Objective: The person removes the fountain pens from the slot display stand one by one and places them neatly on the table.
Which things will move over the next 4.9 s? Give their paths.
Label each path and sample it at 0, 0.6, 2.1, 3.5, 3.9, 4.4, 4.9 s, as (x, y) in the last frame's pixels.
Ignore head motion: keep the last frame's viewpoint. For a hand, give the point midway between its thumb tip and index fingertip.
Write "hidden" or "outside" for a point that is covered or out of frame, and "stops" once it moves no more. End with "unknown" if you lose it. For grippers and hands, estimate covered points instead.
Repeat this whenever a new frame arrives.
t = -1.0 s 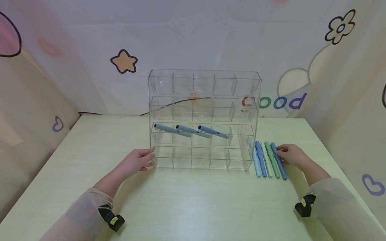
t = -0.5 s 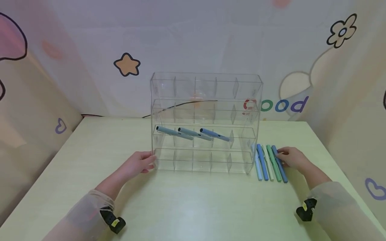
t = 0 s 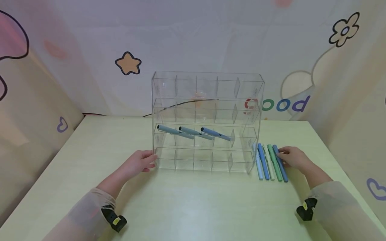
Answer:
right hand: (274, 152) (275, 150) (259, 134) (221, 130) (214, 131) (208, 130) (209, 132)

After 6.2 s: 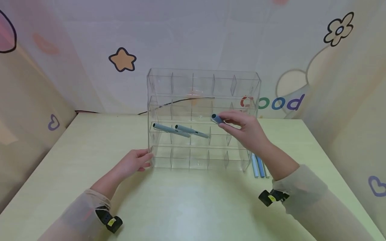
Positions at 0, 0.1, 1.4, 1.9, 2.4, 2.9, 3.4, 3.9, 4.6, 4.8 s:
blue fountain pen: (224, 123) (227, 123) (261, 130) (272, 137) (278, 143) (281, 149) (283, 152) (286, 156) (286, 161) (286, 161)
right hand: (219, 122) (222, 122) (256, 124) (268, 127) (273, 132) (275, 136) (276, 138) (277, 141) (277, 146) (277, 146)

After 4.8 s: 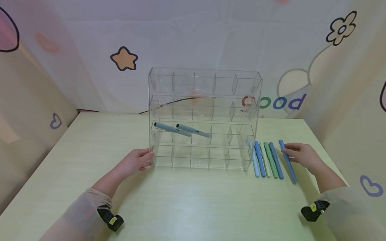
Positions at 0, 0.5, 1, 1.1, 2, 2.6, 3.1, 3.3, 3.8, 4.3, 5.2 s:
right hand: (278, 146) (277, 148) (276, 149) (276, 149) (275, 148) (275, 147) (276, 147) (278, 144) (277, 140) (268, 136) (254, 132)

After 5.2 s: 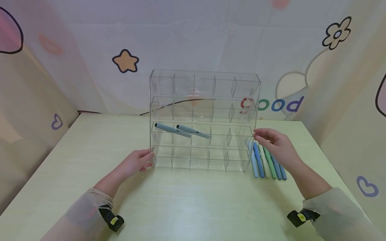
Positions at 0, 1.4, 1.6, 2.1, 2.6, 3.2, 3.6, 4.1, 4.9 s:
gray-green fountain pen: (193, 131) (193, 131) (193, 131) (193, 131) (192, 131) (193, 130) (197, 126) (200, 122) (213, 120)
right hand: (252, 133) (216, 128) (211, 128) (197, 129) (191, 131) (191, 130) (195, 126) (198, 120) (213, 118)

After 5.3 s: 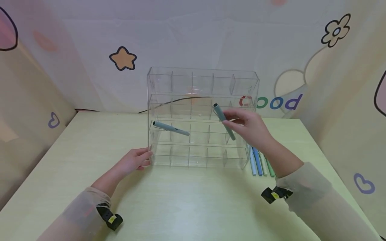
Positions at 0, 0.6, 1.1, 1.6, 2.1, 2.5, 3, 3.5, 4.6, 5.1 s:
gray-green fountain pen: (224, 121) (244, 135) (260, 145) (277, 150) (289, 155) (289, 159) (287, 160) (284, 160) stops
right hand: (222, 119) (241, 130) (254, 138) (272, 140) (282, 145) (282, 149) unknown

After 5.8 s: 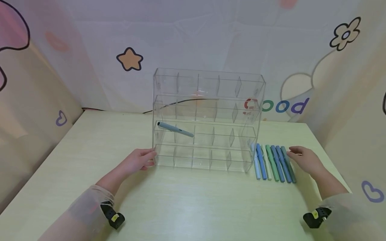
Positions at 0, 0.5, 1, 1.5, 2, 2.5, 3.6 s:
right hand: (283, 148) (268, 138) (257, 130) (236, 129) (214, 127) (200, 126) (176, 130)

